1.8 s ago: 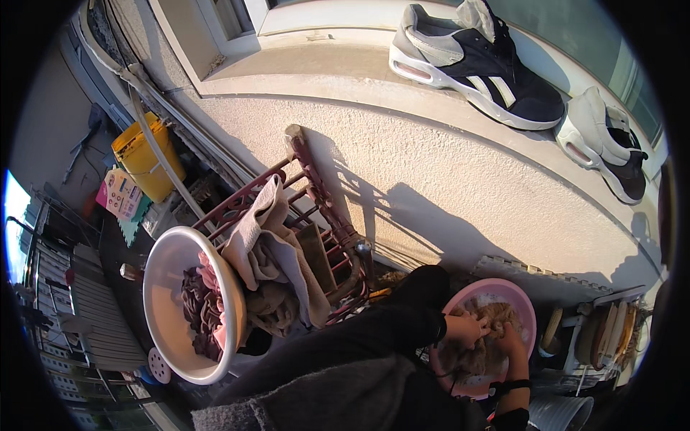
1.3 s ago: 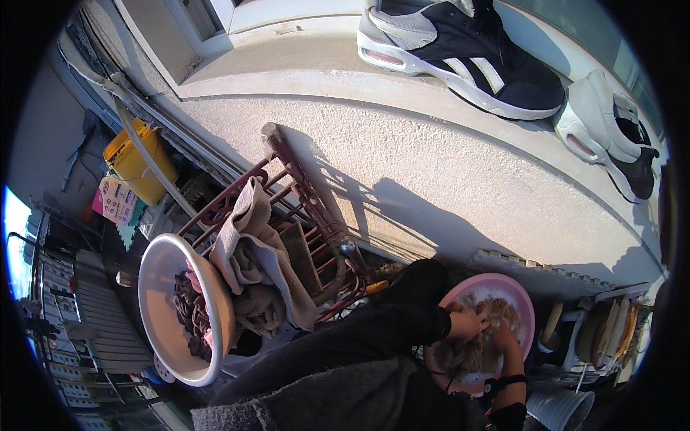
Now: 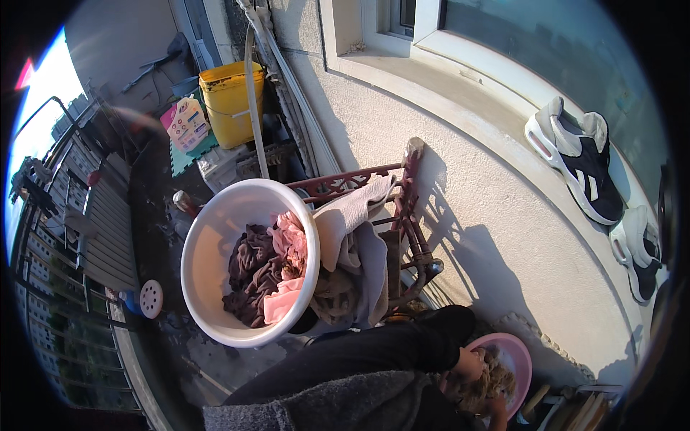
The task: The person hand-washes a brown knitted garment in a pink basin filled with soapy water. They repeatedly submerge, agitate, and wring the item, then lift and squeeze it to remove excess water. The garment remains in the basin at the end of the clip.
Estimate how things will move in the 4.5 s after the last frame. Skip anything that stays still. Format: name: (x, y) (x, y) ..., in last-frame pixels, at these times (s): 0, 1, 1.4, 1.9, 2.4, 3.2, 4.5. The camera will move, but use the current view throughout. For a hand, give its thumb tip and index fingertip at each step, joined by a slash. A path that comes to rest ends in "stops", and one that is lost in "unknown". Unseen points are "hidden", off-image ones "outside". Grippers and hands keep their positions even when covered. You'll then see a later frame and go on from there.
brown knitted garment: (483, 385) (468, 386) (465, 384) (474, 386) (501, 399) (492, 389) (484, 391)
left hand: (461, 381)/(469, 375) (466, 378)/(484, 374) (472, 370)/(474, 369) (470, 368)/(487, 368) (499, 391)/(527, 378) (520, 379)/(522, 377) (517, 376)/(520, 372)
right hand: (485, 397)/(494, 390) (467, 400)/(478, 393) (470, 398)/(472, 394) (485, 404)/(490, 396) (523, 407)/(527, 401) (506, 400)/(516, 394) (496, 384)/(510, 383)

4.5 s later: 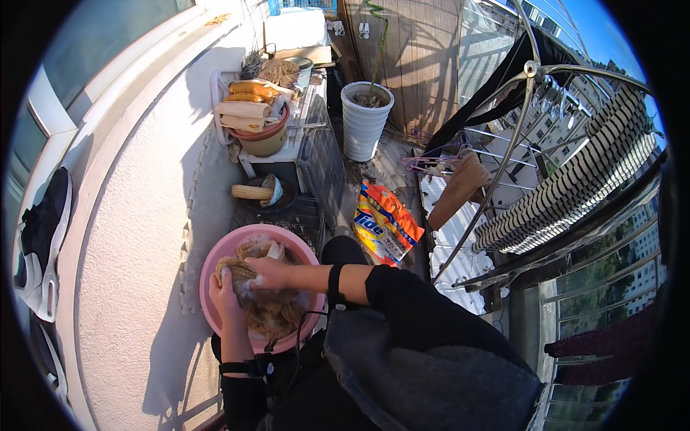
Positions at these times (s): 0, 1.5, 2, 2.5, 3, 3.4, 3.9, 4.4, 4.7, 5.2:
brown knitted garment: (262, 293) (243, 293) (245, 288) (239, 285) (246, 277) (242, 279) (244, 284) (254, 281) (254, 277) (252, 285)
left hand: (227, 271)/(225, 264) (222, 281)/(209, 268) (246, 294)/(232, 277) (232, 294)/(217, 275) (238, 278)/(225, 260) (259, 294)/(244, 272) (244, 294)/(228, 277) (263, 293)/(248, 274) (264, 294)/(254, 277) (244, 288)/(233, 271)
right hand: (248, 288)/(241, 265) (241, 293)/(229, 268) (232, 288)/(223, 262) (257, 298)/(235, 261) (256, 290)/(240, 262) (242, 286)/(223, 258) (262, 298)/(242, 267) (260, 285)/(249, 267) (252, 278)/(245, 264) (271, 293)/(255, 266)

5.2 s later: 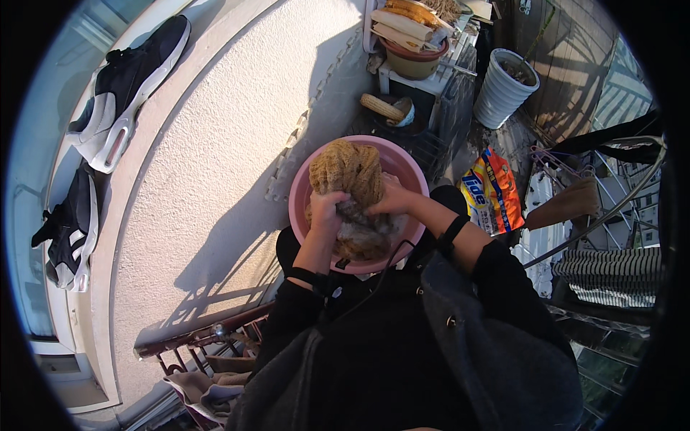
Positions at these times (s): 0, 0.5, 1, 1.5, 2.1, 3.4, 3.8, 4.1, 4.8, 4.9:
brown knitted garment: (353, 196) (357, 194) (353, 193) (359, 197) (364, 198) (360, 207) (358, 207) (356, 211) (355, 202) (358, 201)
left hand: (345, 196)/(340, 174) (371, 213)/(358, 182) (354, 196)/(345, 183) (349, 191)/(328, 174) (351, 172)/(339, 146) (342, 186)/(357, 158) (348, 183)/(350, 169) (345, 190)/(341, 183) (347, 197)/(341, 178) (348, 201)/(340, 178)
right hand: (367, 212)/(361, 178) (368, 184)/(364, 170) (363, 190)/(370, 163) (377, 176)/(373, 164) (353, 159)/(345, 144) (351, 191)/(344, 172) (352, 197)/(347, 183) (347, 198)/(349, 183) (355, 196)/(355, 175) (357, 187)/(356, 166)

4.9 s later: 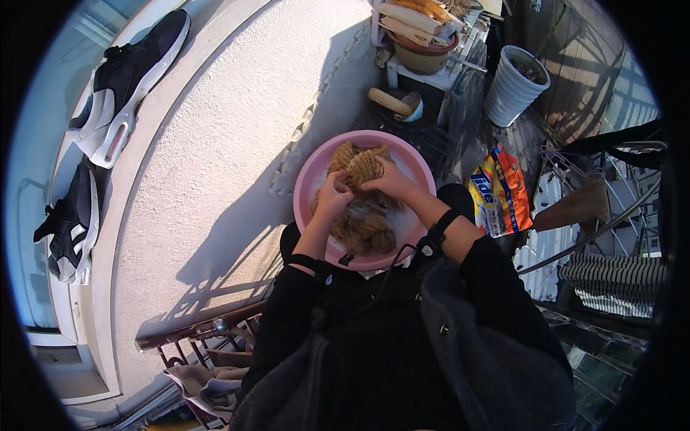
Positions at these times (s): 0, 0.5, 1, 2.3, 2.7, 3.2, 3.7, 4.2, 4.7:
left hand: (354, 196)/(346, 173) (371, 186)/(363, 165) (348, 171)/(349, 158) (352, 185)/(347, 158) (344, 181)/(336, 159) (333, 179)/(327, 151) (362, 197)/(373, 165) (379, 174)/(374, 171) (370, 173)/(367, 171)
right hand: (363, 183)/(362, 161) (366, 148)/(357, 138) (369, 194)/(367, 148) (366, 185)/(357, 161) (363, 196)/(352, 158) (354, 206)/(337, 163) (366, 204)/(355, 182) (370, 198)/(368, 188) (367, 198)/(369, 190)

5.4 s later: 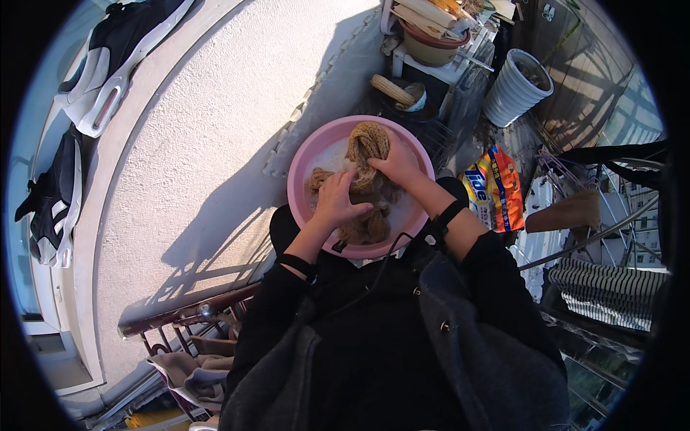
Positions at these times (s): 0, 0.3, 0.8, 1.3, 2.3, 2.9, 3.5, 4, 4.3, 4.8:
brown knitted garment: (363, 183) (356, 177) (362, 181) (358, 179) (359, 179) (353, 177) (353, 178) (357, 172) (348, 176) (355, 177)
left hand: (363, 197)/(352, 170) (321, 177)/(316, 173) (341, 194)/(322, 165) (365, 198)/(330, 163) (352, 184)/(329, 149) (352, 157)/(340, 139) (362, 173)/(365, 151) (367, 166)/(359, 160) (325, 156)/(325, 150) (349, 148)/(346, 138)
right hand: (369, 160)/(380, 126) (384, 176)/(387, 143) (371, 207)/(370, 188) (349, 182)/(350, 169) (385, 172)/(376, 162) (365, 150)/(356, 139) (364, 146)/(347, 148) (365, 151)/(352, 155) (365, 151)/(358, 152) (365, 149)/(358, 139)

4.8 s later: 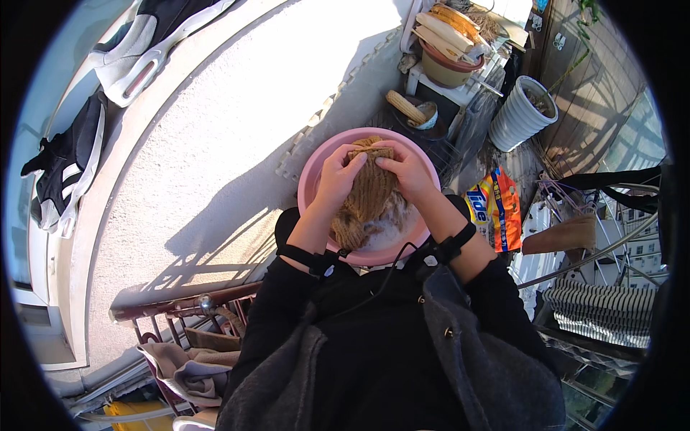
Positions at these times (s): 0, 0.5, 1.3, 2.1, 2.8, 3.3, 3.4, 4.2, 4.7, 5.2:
brown knitted garment: (367, 185) (370, 181) (369, 190) (367, 187) (370, 188) (368, 179) (367, 179) (363, 171) (369, 181) (368, 177)
left hand: (364, 157)/(362, 148) (343, 153)/(356, 159) (354, 159)/(363, 167) (363, 158)/(371, 156) (355, 147)/(358, 157) (391, 199)/(388, 182) (390, 197)/(388, 183) (373, 148)/(371, 142) (381, 205)/(374, 168) (380, 196)/(372, 170)
right hand: (379, 159)/(373, 150) (348, 167)/(356, 172) (358, 164)/(365, 171) (359, 200)/(350, 184) (353, 202)/(349, 197) (376, 147)/(378, 148) (375, 146)/(377, 150) (348, 201)/(343, 175) (373, 157)/(374, 166) (356, 162)/(356, 164)

